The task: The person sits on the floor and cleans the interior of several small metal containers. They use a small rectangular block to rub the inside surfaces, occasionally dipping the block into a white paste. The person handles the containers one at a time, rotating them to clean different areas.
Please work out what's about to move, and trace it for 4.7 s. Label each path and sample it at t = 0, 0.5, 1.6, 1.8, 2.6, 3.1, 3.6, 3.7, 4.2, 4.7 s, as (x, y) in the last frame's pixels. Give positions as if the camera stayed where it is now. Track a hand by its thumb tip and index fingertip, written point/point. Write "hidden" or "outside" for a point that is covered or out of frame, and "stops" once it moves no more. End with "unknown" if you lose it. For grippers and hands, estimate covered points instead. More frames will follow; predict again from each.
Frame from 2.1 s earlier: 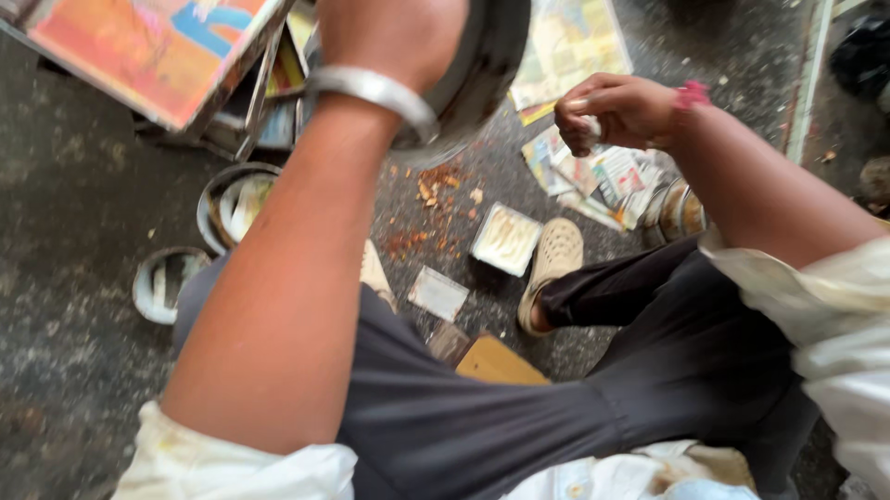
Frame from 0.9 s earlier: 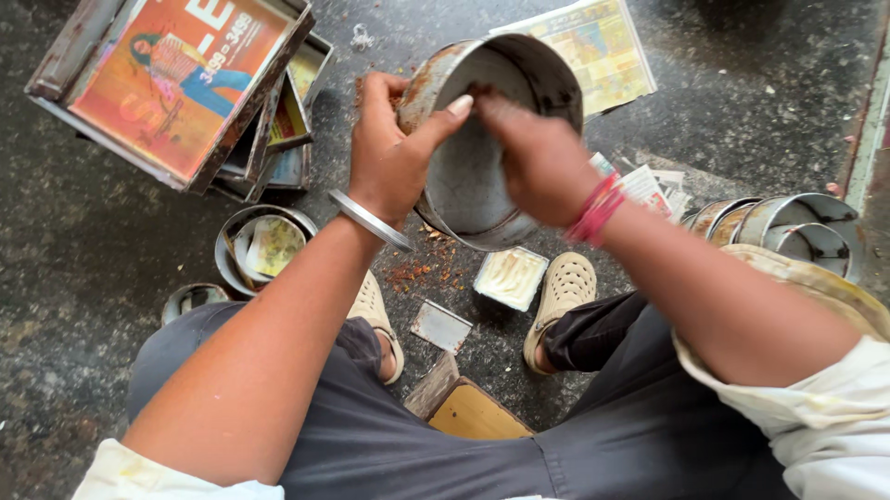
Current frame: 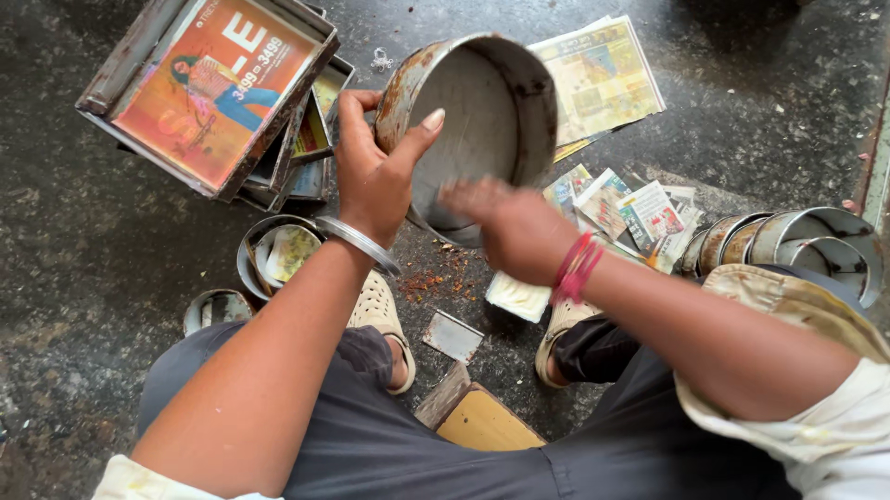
large rusty round tin: (469, 132) (469, 131) (486, 108) (474, 131) (414, 135) (442, 94) (439, 96) (438, 94) (457, 92) (451, 95)
left hand: (433, 119)/(390, 106) (425, 134)/(383, 86) (465, 140)/(406, 60) (472, 152)/(425, 75) (380, 76)/(333, 55) (368, 98)/(359, 60) (386, 90)/(364, 53) (391, 84)/(362, 51) (400, 72)/(385, 54) (398, 93)/(369, 66)
right hand: (499, 217)/(448, 173) (478, 202)/(425, 169) (452, 252)/(429, 201) (474, 223)/(472, 190) (449, 243)/(415, 219) (463, 186)/(438, 162) (462, 192)/(441, 150) (476, 181)/(466, 144) (485, 176)/(451, 158) (502, 156)/(481, 112)

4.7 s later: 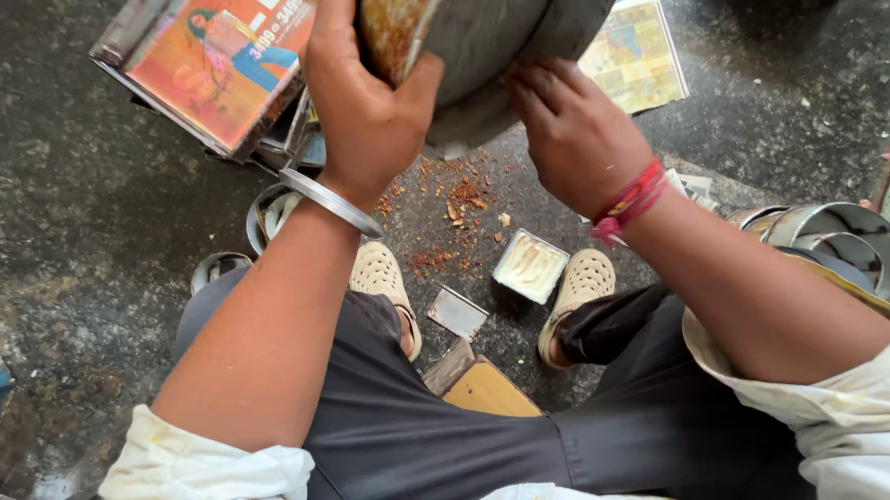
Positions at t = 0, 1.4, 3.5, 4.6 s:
left hand: (424, 50)/(395, 17) (423, 65)/(400, 34) unknown
right hand: (525, 130)/(506, 80) (513, 154)/(499, 120) (532, 242)/(517, 226) (598, 200)/(598, 181)

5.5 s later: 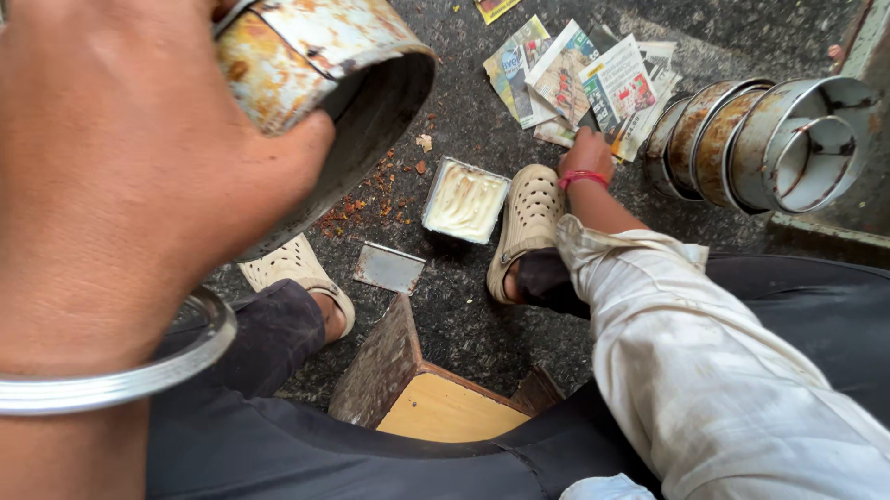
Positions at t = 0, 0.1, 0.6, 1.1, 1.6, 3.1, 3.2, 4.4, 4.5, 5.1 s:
large rusty round tin: (334, 97) (341, 106) (367, 124) (249, 180) (348, 81) (230, 230) (275, 274) (34, 267) stops
yellow-green newspaper sheet: hidden hidden hidden (588, 75) hidden (222, 244) (272, 285) (32, 273) stops
small round metal tin: (814, 162) (814, 162) (814, 162) hidden hidden hidden hidden hidden hidden (747, 143)
left hand: (282, 112)/(224, 25) (295, 114)/(232, 29) (341, 77)/(272, 22) (249, 18)/outside outside/(263, 18) outside outside (334, 267)/(311, 168) (342, 270)/(325, 176) (377, 244)/(380, 143)
right hand: (567, 155)/(578, 142) (573, 147)/(579, 141) (583, 133)/(586, 125) outside (426, 196)/(431, 172) (435, 137)/(426, 121) (416, 220)/(402, 185) (600, 68)/(614, 47) (588, 93)/(595, 62) (731, 112)/(749, 128)

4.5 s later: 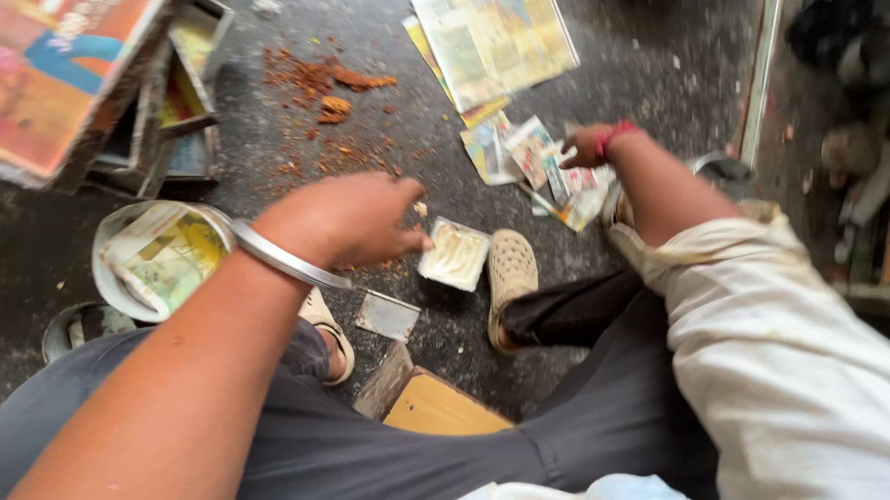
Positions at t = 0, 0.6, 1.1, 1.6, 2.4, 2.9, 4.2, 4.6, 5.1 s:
small round metal tin: hidden (680, 201) (688, 163) (467, 108) (411, 176) (374, 164) (381, 134) (390, 134) (393, 137)
rectangular metal scraper: (387, 315) (387, 315) (387, 315) (387, 315) (396, 335) (376, 329) (493, 81) (511, 90) (507, 96)
left hand: (422, 244)/(404, 194) (437, 239)/(434, 179) (429, 233)/(424, 174) (446, 210)/(375, 66) (376, 230)/(352, 182) (380, 230)/(332, 165) (429, 203)/(395, 154) (411, 211)/(401, 167) (400, 204)/(409, 170)
right hand: (558, 170)/(559, 151) (663, 179)/(680, 190) (702, 157)/(711, 159) (554, 98)/(546, 95) (402, 344)/(394, 316) (394, 333)/(386, 316) (464, 80)/(486, 46) (484, 92)/(492, 54) (470, 112)/(482, 62)

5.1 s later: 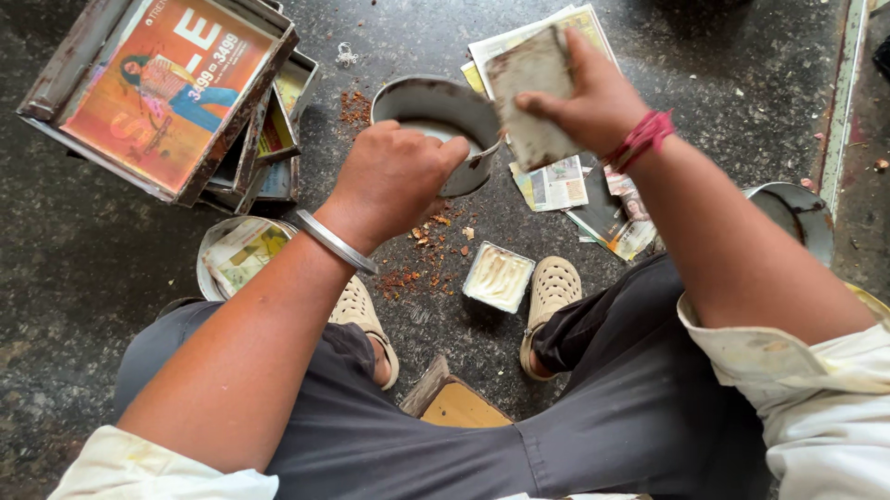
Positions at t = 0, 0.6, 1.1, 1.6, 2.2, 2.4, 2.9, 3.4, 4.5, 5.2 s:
small round metal tin: (437, 132) (447, 136) (442, 131) (420, 136) (415, 114) (424, 118) (431, 118) (415, 124) (405, 130) (438, 97)
rectangular metal scraper: (537, 97) (512, 140) (516, 125) (506, 116) (491, 107) (518, 88) (512, 70) (505, 91) (487, 113) (548, 71)
left hand: (437, 194)/(448, 162) (436, 166)/(448, 172) (429, 174)/(442, 165) (460, 191)/(438, 151) (466, 182)/(448, 135) (463, 176)/(442, 132) (455, 184)/(445, 142) (421, 175)/(427, 136) (415, 171)/(426, 161) (425, 156)/(397, 115)
right hand: (511, 111)/(527, 64) (510, 146)/(512, 80) (520, 132)/(523, 57) (498, 102)/(513, 82) (489, 93)/(511, 55) (503, 75)/(525, 39) (510, 52)/(532, 21) (500, 84)/(533, 24) (488, 117)/(511, 47) (546, 53)/(544, 38)

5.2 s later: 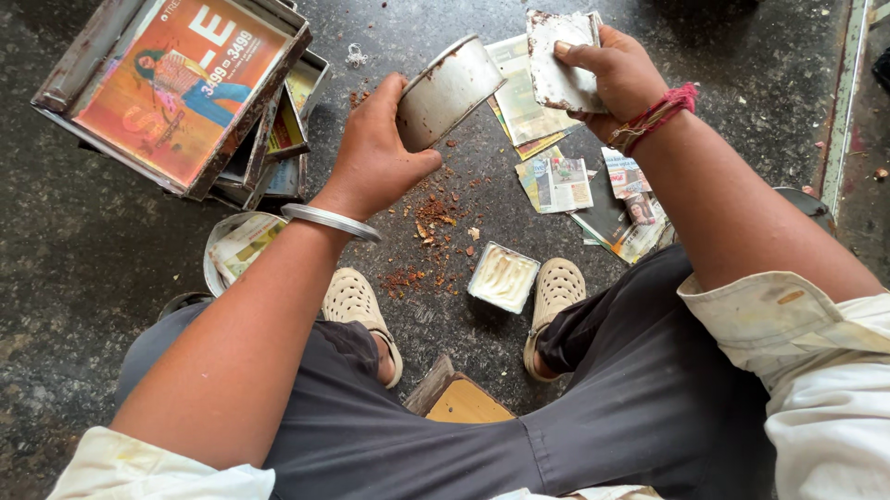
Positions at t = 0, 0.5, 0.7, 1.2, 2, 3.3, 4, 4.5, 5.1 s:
small round metal tin: (449, 92) (497, 109) (477, 111) (480, 124) (444, 134) (362, 63) (383, 49) (441, 123) (466, 108)
rectangular metal scraper: (565, 62) (558, 78) (536, 91) (532, 91) (459, 170) (456, 120) (511, 93) (497, 100) (470, 104)
left hand: (435, 151)/(408, 108) (452, 120)/(457, 136) (433, 105)/(476, 104) (472, 182)/(454, 34) (456, 103)/(441, 67) (313, 26)/(322, 8) (317, 41)/outside (422, 87)/(395, 38) (443, 114)/(428, 47)
right hand: (560, 48)/(558, 34) (536, 69)/(540, 49) (521, 93)/(521, 72) (520, 86)/(523, 74) (485, 171)/(482, 136) (463, 125)/(482, 54) (511, 66)/(517, 25) (493, 90)/(514, 57) (465, 85)/(491, 64)

